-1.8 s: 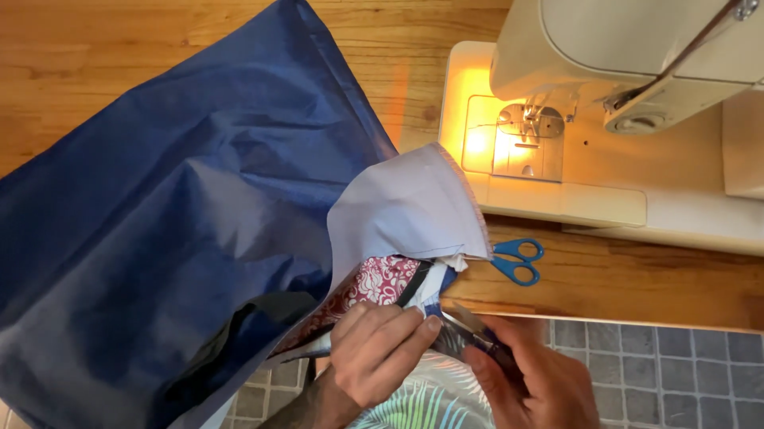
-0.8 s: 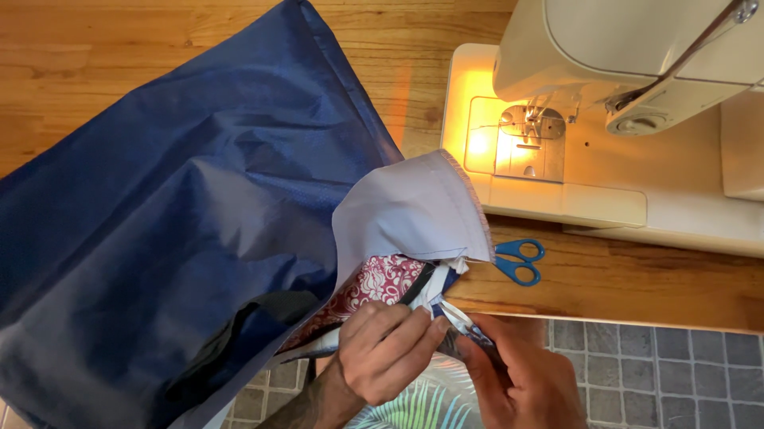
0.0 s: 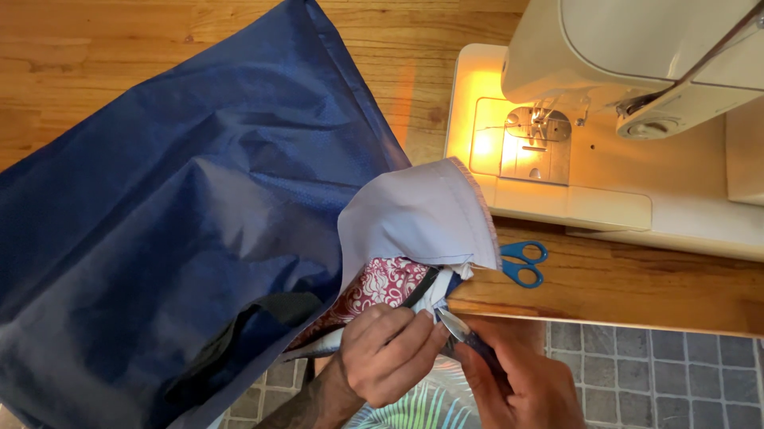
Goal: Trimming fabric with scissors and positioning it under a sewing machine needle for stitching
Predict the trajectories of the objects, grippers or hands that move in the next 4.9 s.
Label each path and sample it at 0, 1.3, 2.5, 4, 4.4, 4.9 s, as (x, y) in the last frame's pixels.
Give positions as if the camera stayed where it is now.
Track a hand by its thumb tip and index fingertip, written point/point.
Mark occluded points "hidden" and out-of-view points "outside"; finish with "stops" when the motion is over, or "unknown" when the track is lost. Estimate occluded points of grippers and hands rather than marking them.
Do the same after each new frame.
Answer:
dark blue thread snips: (470, 338) (472, 338) (474, 305) (465, 337) (465, 336) (531, 316)
left hand: (437, 344)/(441, 329) (440, 338)/(441, 329) (428, 335)/(432, 319) (428, 334)/(434, 322) (429, 336)/(435, 324) (455, 350)/(438, 324)
right hand: (465, 357)/(467, 319) (470, 350)/(464, 320) (451, 289)/(466, 310) (459, 349)/(461, 319) (456, 346)/(462, 322) (520, 324)/(530, 301)

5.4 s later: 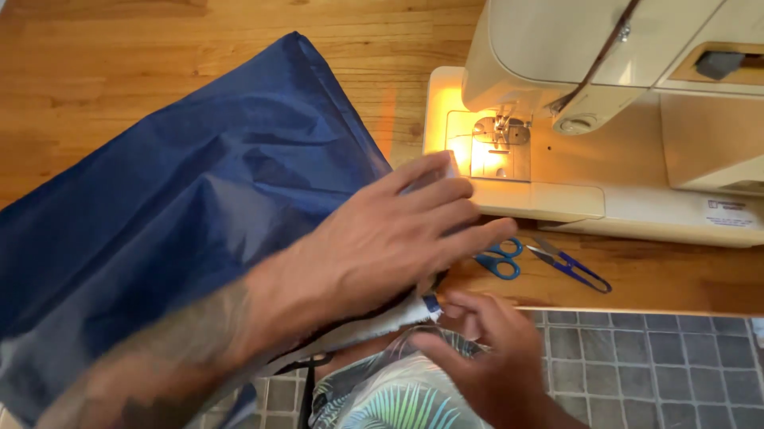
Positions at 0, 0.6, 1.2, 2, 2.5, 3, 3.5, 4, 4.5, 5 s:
navy blue fabric bag with floral lining: (221, 236) (258, 245) (256, 247) (251, 260) (256, 256) (261, 246) (257, 256) (255, 258) (244, 257) (249, 252)
left hand: (445, 256)/(503, 228) (401, 212)/(446, 245) (404, 211)/(446, 240) (443, 272)/(433, 224) (434, 234)/(436, 231) (433, 232)/(430, 229) (415, 216)/(417, 208) (412, 192)/(412, 194) (414, 175)/(415, 176) (422, 174)/(421, 176)
right hand: (426, 329)/(452, 301) (442, 300)/(440, 283) (428, 284)/(444, 271) (436, 278)/(441, 282) (429, 288)/(448, 272) (426, 285)/(437, 272) (438, 273)/(442, 271) (439, 263)/(444, 259) (430, 251)/(439, 252) (440, 257)/(445, 240)

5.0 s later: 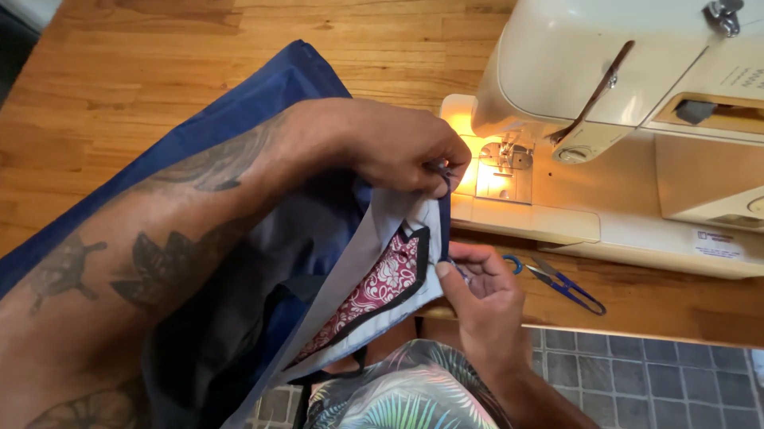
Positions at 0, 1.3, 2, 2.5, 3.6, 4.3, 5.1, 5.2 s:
navy blue fabric bag with floral lining: (269, 248) (266, 256) (266, 258) (263, 261) (273, 249) (276, 251) (295, 246) (289, 250)
left hand: (433, 187)/(432, 189) (437, 211)/(453, 219) (445, 213)/(454, 214) (430, 226)/(462, 225) (437, 214)/(462, 213) (471, 270)/(456, 266) (461, 253)/(451, 258) (457, 255)/(446, 264)
right hand: (444, 266)/(449, 251) (447, 261)/(458, 251) (450, 267)/(465, 244) (458, 259)/(463, 246) (457, 255)/(468, 257) (454, 282)/(474, 255) (476, 292)/(482, 283) (470, 291)/(471, 283)

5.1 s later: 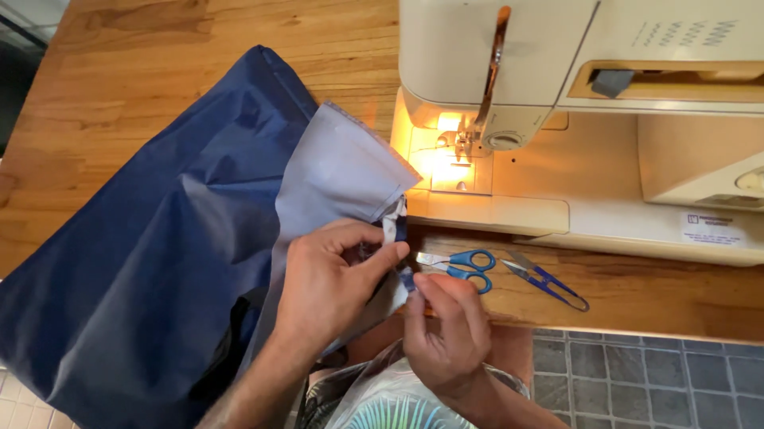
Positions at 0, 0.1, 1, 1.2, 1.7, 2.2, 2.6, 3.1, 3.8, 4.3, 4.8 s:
navy blue fabric bag with floral lining: (212, 250) (209, 254) (202, 259) (200, 257) (197, 261) (205, 266) (208, 265) (212, 261) (212, 263) (203, 260) (204, 255)
left hand: (403, 246)/(394, 252) (399, 248)/(390, 258) (395, 251)/(390, 261) (395, 248)/(385, 259) (383, 240)/(387, 239) (378, 209)/(379, 200) (368, 189)/(383, 197) (375, 203)/(392, 198) (371, 197)/(393, 203) (359, 183)/(372, 209) (358, 183)/(369, 215)
right hand: (416, 288)/(419, 279) (410, 287)/(407, 278) (396, 274)/(404, 258) (397, 272)/(406, 256) (397, 264)/(410, 248) (393, 266)/(406, 248) (392, 270)/(401, 250) (394, 243)/(407, 233) (412, 240)/(414, 226) (397, 248)/(394, 246) (397, 255)/(388, 253)

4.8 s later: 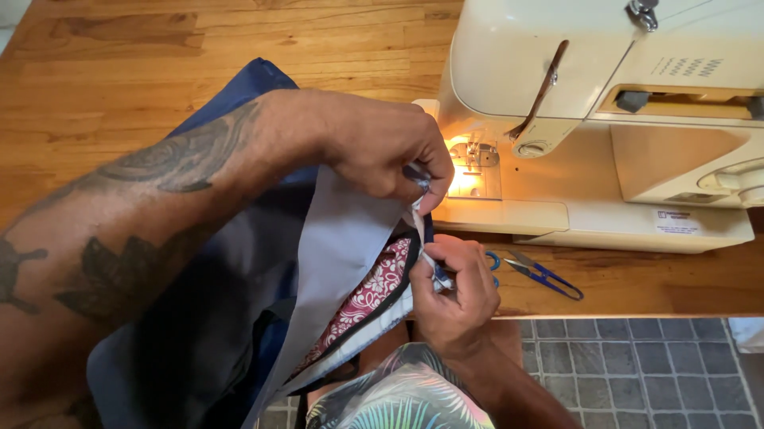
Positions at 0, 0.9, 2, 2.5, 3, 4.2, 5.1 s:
navy blue fabric bag with floral lining: (253, 260) (250, 260) (244, 248) (247, 237) (251, 237) (248, 207) (253, 201)
left hand: (405, 186)/(415, 215) (419, 201)/(451, 186) (411, 197)/(408, 195) (404, 202)/(403, 202) (406, 202)/(403, 200) (382, 260)/(372, 262) (397, 228)/(406, 197)
right hand: (433, 253)/(429, 250) (421, 253)/(433, 230) (417, 262)/(424, 250) (417, 255)/(424, 257) (418, 262)/(417, 250) (396, 288)/(415, 286) (407, 263)/(413, 255)

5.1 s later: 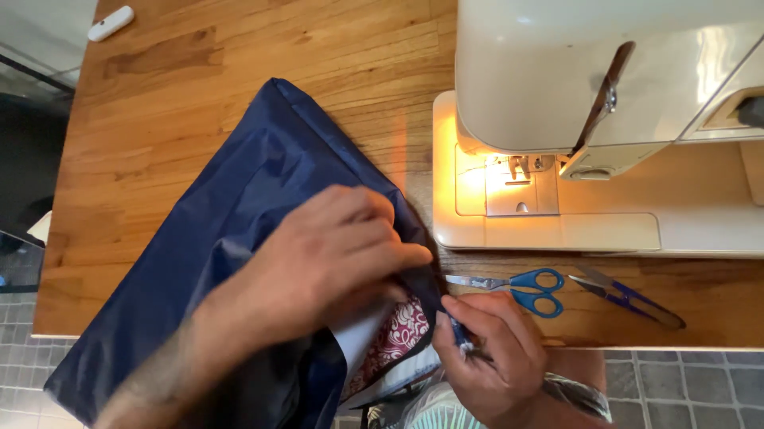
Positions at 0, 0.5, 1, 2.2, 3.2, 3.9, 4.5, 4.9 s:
navy blue fabric bag with floral lining: (251, 272) (249, 298) (245, 311) (301, 273) (320, 258) (335, 251) (314, 244) (312, 251)
left hand: (414, 293)/(425, 248) (407, 285)/(407, 271) (417, 222)/(412, 209) (499, 174)/(487, 149) (497, 128)/(470, 92) (522, 136)/(504, 73) (492, 231)/(485, 164) (499, 232)/(477, 161)
right hand: (440, 310)/(447, 302) (450, 309)/(455, 300) (446, 291)/(453, 283) (506, 248)/(512, 239) (512, 239)/(507, 199) (522, 246)/(519, 215) stops

